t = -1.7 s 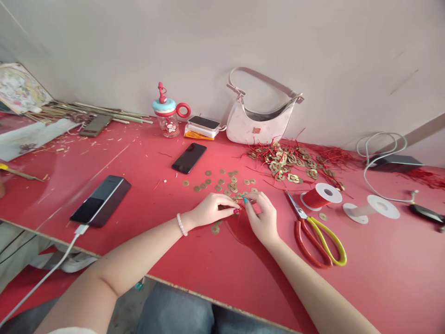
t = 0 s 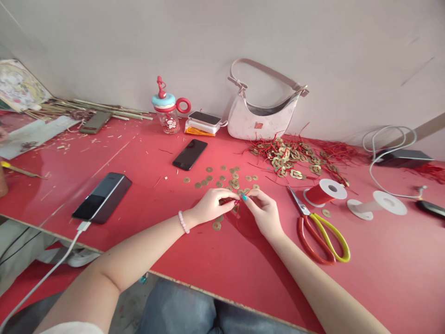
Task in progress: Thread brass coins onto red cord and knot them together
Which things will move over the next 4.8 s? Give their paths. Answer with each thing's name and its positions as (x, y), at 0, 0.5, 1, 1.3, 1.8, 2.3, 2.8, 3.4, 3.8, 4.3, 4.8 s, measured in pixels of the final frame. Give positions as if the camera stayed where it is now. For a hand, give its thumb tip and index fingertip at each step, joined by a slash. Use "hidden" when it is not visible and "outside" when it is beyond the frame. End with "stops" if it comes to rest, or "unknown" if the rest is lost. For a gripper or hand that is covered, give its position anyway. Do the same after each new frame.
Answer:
red cord strung with brass coins: (238, 199) (238, 196) (237, 197) (237, 198) (235, 197) (234, 197) (238, 197) (228, 189) (227, 189) (235, 198) (236, 198)
left hand: (235, 202)/(241, 200) (235, 199)/(240, 195) (235, 200)/(237, 199) (236, 199)/(239, 197) (234, 199)/(238, 198) (232, 198)/(234, 196) (234, 203)/(238, 201) (227, 187)/(230, 184) (226, 186)/(230, 184) (233, 200)/(240, 201) (233, 198)/(239, 196)
right hand: (244, 196)/(244, 199) (242, 198)/(243, 198) (241, 199)/(240, 200) (241, 199)/(240, 200) (241, 203)/(239, 202) (240, 203)/(239, 203) (244, 198)/(243, 198) (236, 208)/(229, 203) (239, 206)/(232, 206) (245, 199)/(240, 197) (242, 200)/(239, 201)

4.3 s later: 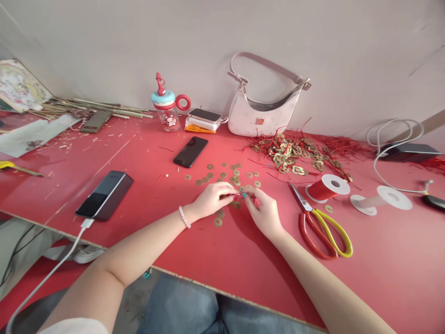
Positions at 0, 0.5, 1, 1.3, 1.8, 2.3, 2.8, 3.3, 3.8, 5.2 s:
red cord strung with brass coins: (236, 195) (236, 194) (236, 194) (236, 195) (241, 203) (233, 191) (231, 190) (226, 188) (233, 194) (234, 195)
left hand: (234, 197)/(241, 197) (234, 194)/(240, 193) (234, 194)/(239, 194) (234, 198)/(239, 196) (240, 207)/(244, 208) (233, 190)/(237, 187) (231, 188)/(233, 187) (229, 183)/(229, 183) (233, 189)/(236, 188) (236, 193)/(238, 193)
right hand: (246, 195)/(241, 193) (243, 197)/(240, 198) (242, 198)/(238, 198) (243, 198)/(242, 197) (250, 192)/(251, 193) (240, 204)/(233, 202) (257, 186)/(252, 182) (269, 180)/(262, 176) (229, 210)/(237, 222) (229, 213)/(237, 224)

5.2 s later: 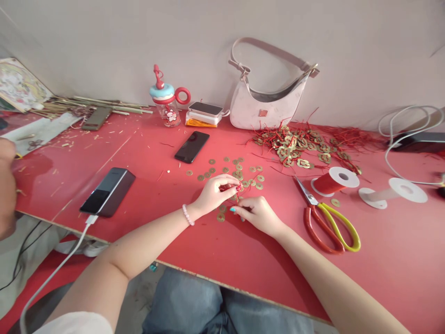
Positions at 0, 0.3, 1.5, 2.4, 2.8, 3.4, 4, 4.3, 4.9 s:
red cord strung with brass coins: (237, 190) (238, 190) (240, 191) (244, 194) (244, 194) (233, 186) (230, 186) stops
left hand: (239, 188)/(241, 187) (239, 188)/(241, 187) (238, 192)/(241, 192) (240, 197)/(244, 197) (240, 197)/(245, 197) (236, 184)/(240, 181) (233, 180)/(237, 178) stops
right hand: (232, 208)/(240, 218) (232, 208)/(241, 218) (240, 196)/(243, 197) (270, 178)/(266, 179) (266, 178)/(261, 178) (247, 189)/(243, 182) (255, 192)/(248, 185) (255, 194)/(245, 189) (253, 195)/(243, 191)

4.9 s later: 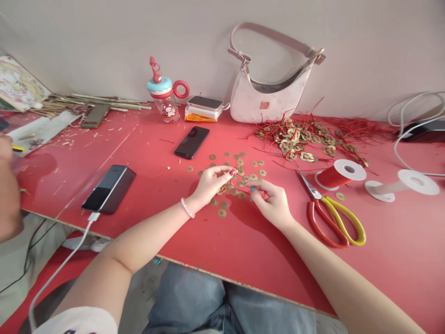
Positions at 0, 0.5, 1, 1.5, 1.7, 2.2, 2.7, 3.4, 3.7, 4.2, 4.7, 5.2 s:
red cord strung with brass coins: (229, 181) (228, 183) (225, 186) (231, 183) (234, 185) (236, 187) (239, 189) (243, 193) (245, 194) (245, 194) (244, 193) (239, 187)
left hand: (235, 172)/(235, 172) (235, 173)/(234, 172) (230, 171)/(231, 171) (236, 176)/(239, 176) (239, 181)/(243, 183) (241, 184)/(244, 183) (244, 189)/(246, 187) (245, 195)/(247, 193) (246, 198)/(249, 196) (246, 197)/(249, 196) (244, 193)/(246, 192) (239, 188)/(243, 185)
right hand: (255, 190)/(244, 186) (257, 188)/(247, 185) (254, 191)/(244, 186) (257, 184)/(247, 179) (254, 184)/(245, 176) (250, 185)/(245, 183) (252, 185)/(247, 184) (252, 184)/(248, 183) (255, 183)/(250, 183) (258, 180)/(254, 180) (261, 180)/(263, 171) (249, 191)/(244, 190)

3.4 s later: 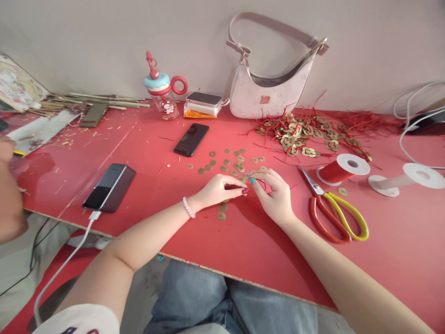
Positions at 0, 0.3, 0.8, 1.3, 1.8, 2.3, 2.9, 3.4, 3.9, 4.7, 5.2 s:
red cord strung with brass coins: (243, 189) (245, 190) (246, 191) (244, 189) (239, 184) (240, 183) (244, 187) (243, 185) (238, 182) (230, 176) (237, 182)
left hand: (245, 192)/(248, 190) (246, 194)/(249, 193) (246, 194)/(249, 193) (244, 190)/(246, 188) (239, 185)/(243, 181) (239, 186)/(243, 182) (241, 193)/(244, 193) (239, 192)/(241, 191) (237, 185)/(240, 184) (232, 174)/(236, 171) (237, 185)/(244, 180)
right hand: (253, 180)/(249, 180) (256, 179)/(251, 179) (258, 176)/(254, 177) (261, 176)/(263, 167) (249, 188)/(245, 187) (251, 185)/(244, 185) (248, 186)/(246, 186) (252, 181)/(251, 183) (246, 188)/(242, 190) (248, 190)/(239, 189) (253, 184)/(247, 180)

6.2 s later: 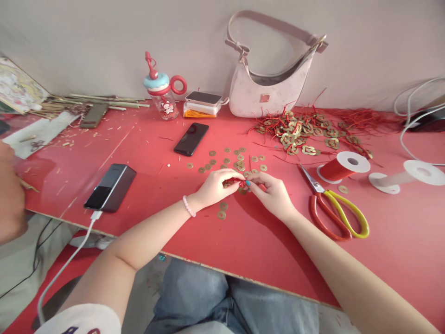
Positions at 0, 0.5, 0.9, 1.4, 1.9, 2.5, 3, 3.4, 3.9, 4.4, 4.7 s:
red cord strung with brass coins: (237, 183) (238, 183) (248, 193) (242, 182) (234, 178) (233, 174) (233, 177) (236, 180) (241, 181) (243, 182) (243, 184)
left hand: (240, 183)/(245, 181) (239, 184)/(244, 181) (245, 197)/(250, 198) (243, 181)/(245, 180) (237, 172)/(237, 171) (233, 169)/(233, 170) (234, 172)/(237, 172) (236, 176)/(241, 177) (237, 179)/(243, 180) (239, 183)/(244, 182) (241, 184)/(245, 184)
right hand: (249, 183)/(246, 183) (250, 184)/(245, 182) (259, 175)/(261, 174) (244, 189)/(243, 195) (257, 181)/(249, 174) (272, 169)/(268, 182) (235, 194)/(245, 206) (235, 193)/(244, 206) (243, 185)/(244, 185) (249, 180)/(247, 181) (266, 169)/(268, 169)

